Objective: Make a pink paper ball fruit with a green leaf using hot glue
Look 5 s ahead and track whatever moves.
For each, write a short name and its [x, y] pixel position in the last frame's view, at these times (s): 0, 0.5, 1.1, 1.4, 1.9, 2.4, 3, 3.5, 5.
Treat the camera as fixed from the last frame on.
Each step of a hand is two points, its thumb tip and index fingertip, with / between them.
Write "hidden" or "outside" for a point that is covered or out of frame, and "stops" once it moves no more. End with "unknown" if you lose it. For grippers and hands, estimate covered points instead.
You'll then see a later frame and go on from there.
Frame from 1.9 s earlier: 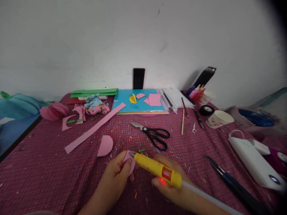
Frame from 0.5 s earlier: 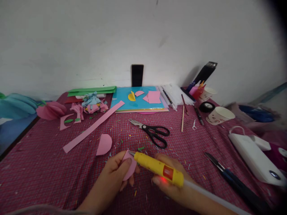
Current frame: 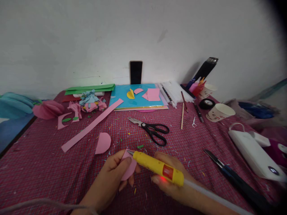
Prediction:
yellow hot glue gun: [161, 168] [162, 172] [161, 170] [176, 149] [184, 149] [188, 153] stops
layered pink paper fruit body: [129, 165] [128, 166] [129, 166] [127, 165] [117, 155] [118, 157] [126, 165] [126, 169] [129, 168]
green paper leaf: hidden hidden [139, 159] [139, 159] [139, 159] [137, 160] [135, 150] stops
left hand: [136, 155]/[138, 164] [137, 155]/[136, 164] [137, 161]/[135, 168] [135, 160]/[131, 163] [121, 155]/[119, 158] [123, 151]/[121, 158] [132, 158]/[133, 161] [134, 162]/[129, 162] [136, 160]/[133, 168]
right hand: [153, 177]/[157, 173] [151, 181]/[156, 175] [156, 168]/[155, 171] [173, 149]/[173, 147] [194, 156]/[188, 146] [140, 157]/[139, 156] [138, 147]/[140, 150] [139, 150]/[137, 147] [136, 151]/[137, 150]

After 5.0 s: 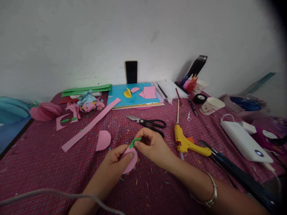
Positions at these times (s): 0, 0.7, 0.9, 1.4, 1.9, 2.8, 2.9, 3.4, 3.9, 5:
yellow hot glue gun: [183, 140] [183, 140] [183, 140] [183, 140] [183, 140] [183, 140] [183, 140] [182, 139] [184, 141] [161, 170]
layered pink paper fruit body: [130, 160] [131, 160] [130, 159] [122, 150] [124, 143] [113, 147] [113, 148] [129, 155] [124, 155] [122, 157]
green paper leaf: [135, 142] [137, 142] [138, 143] [123, 139] [134, 131] [117, 130] [117, 130] [128, 137] [126, 137] [129, 138]
left hand: [137, 152]/[134, 161] [137, 155]/[135, 163] [136, 156]/[135, 164] [129, 148]/[127, 150] [124, 147]/[121, 142] [118, 140]/[114, 141] [118, 140]/[115, 140] [132, 146]/[127, 149] [129, 147]/[121, 147] [134, 151]/[127, 151]
right hand: [135, 144]/[136, 143] [135, 148]/[134, 144] [135, 149]/[134, 145] [141, 136]/[140, 137] [128, 155]/[131, 158] [141, 137]/[136, 137] [148, 129]/[142, 129] [194, 150]/[183, 136] [188, 151]/[174, 154] [157, 180]/[149, 152]

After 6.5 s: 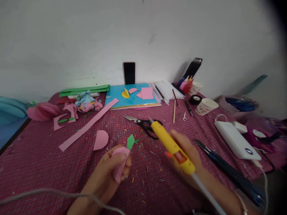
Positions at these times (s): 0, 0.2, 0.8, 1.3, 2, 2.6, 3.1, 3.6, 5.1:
yellow hot glue gun: [174, 149] [176, 130] [180, 140] stops
layered pink paper fruit body: [120, 162] [110, 153] [109, 150] [114, 149] [118, 151] [123, 153] stops
green paper leaf: [130, 142] [118, 133] [117, 132] [122, 132] [128, 134] [130, 136] [130, 136] [131, 137] [132, 140]
left hand: [128, 154]/[125, 159] [120, 148]/[116, 148] [118, 146]/[115, 144] [122, 144]/[120, 145] [130, 147]/[126, 146] [134, 151]/[131, 153] [135, 150]/[132, 155] [134, 147]/[132, 156] [134, 149]/[131, 157]
right hand: [169, 147]/[171, 130] [180, 135]/[175, 120] [147, 143]/[142, 146] [135, 141]/[132, 143] [135, 138]/[138, 143] [137, 138]/[139, 143] [136, 138]/[137, 145] [134, 139]/[137, 145] [133, 148]/[137, 150]

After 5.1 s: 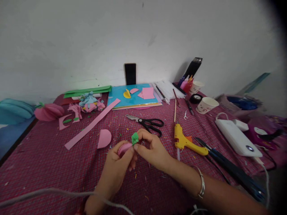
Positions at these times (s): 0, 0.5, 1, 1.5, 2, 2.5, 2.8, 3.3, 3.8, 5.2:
layered pink paper fruit body: [125, 149] [129, 146] [130, 144] [126, 144] [133, 140] [131, 142] [130, 144] [133, 143] [123, 138] [127, 145]
green paper leaf: [135, 138] [139, 130] [141, 129] [129, 126] [135, 122] [131, 124] [129, 127] [132, 129] [111, 127] [111, 138]
small green paper stem: [135, 142] [140, 133] [142, 131] [132, 130] [138, 126] [135, 127] [133, 130] [136, 131] [115, 129] [113, 142]
left hand: [137, 146]/[133, 154] [125, 144]/[125, 136] [102, 136]/[97, 155] [125, 147]/[123, 150] [121, 142]/[121, 141] [127, 146]/[123, 141] [127, 145]/[124, 151] [133, 149]/[132, 150] [124, 139]/[123, 139] [135, 148]/[139, 150]
right hand: [135, 146]/[139, 147] [136, 137]/[140, 140] [138, 135]/[143, 138] [139, 136]/[136, 133] [136, 140]/[142, 143] [136, 142]/[140, 145] [136, 143]/[138, 146] [135, 145]/[137, 150] [138, 148]/[137, 152] [138, 144]/[139, 145]

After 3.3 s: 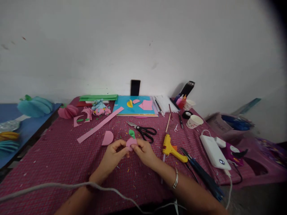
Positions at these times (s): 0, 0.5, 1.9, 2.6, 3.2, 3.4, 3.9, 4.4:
layered pink paper fruit body: [131, 143] [123, 139] [127, 144] [132, 150] [133, 146] [132, 145] [131, 144] [130, 144]
green paper leaf: [131, 133] [116, 129] [116, 137] hidden hidden hidden [126, 153] [130, 151]
small green paper stem: [134, 135] [119, 131] [117, 140] hidden hidden hidden hidden hidden
left hand: [130, 147]/[129, 148] [125, 139]/[124, 140] [132, 147]/[134, 149] [132, 150]/[134, 148] [133, 153]/[133, 147] [132, 153]/[133, 147] [130, 148]/[131, 139] [129, 147]/[126, 144]
right hand: [132, 145]/[133, 150] [134, 148]/[133, 151] [134, 144]/[135, 145] [135, 148]/[133, 149] [137, 145]/[135, 142] [138, 144]/[134, 141] [137, 143]/[135, 141] [137, 141]/[138, 144]

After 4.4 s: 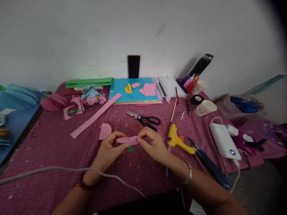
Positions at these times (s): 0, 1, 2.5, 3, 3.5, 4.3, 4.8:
layered pink paper fruit body: [129, 140] [129, 140] [132, 142] [134, 141] [133, 141] [136, 140] [135, 138]
green paper leaf: [130, 149] [123, 130] [126, 127] stops
left hand: [128, 143]/[125, 140] [121, 145]/[127, 147] [128, 147]/[132, 149] [128, 145]/[134, 138] [127, 146]/[133, 143] [130, 152]/[136, 149] [128, 145]/[133, 144]
right hand: [138, 138]/[139, 142] [139, 138]/[138, 135] [138, 142]/[141, 144] [139, 138]/[141, 139] [138, 139]/[141, 140] [138, 141]/[139, 140] [137, 137]/[138, 135]

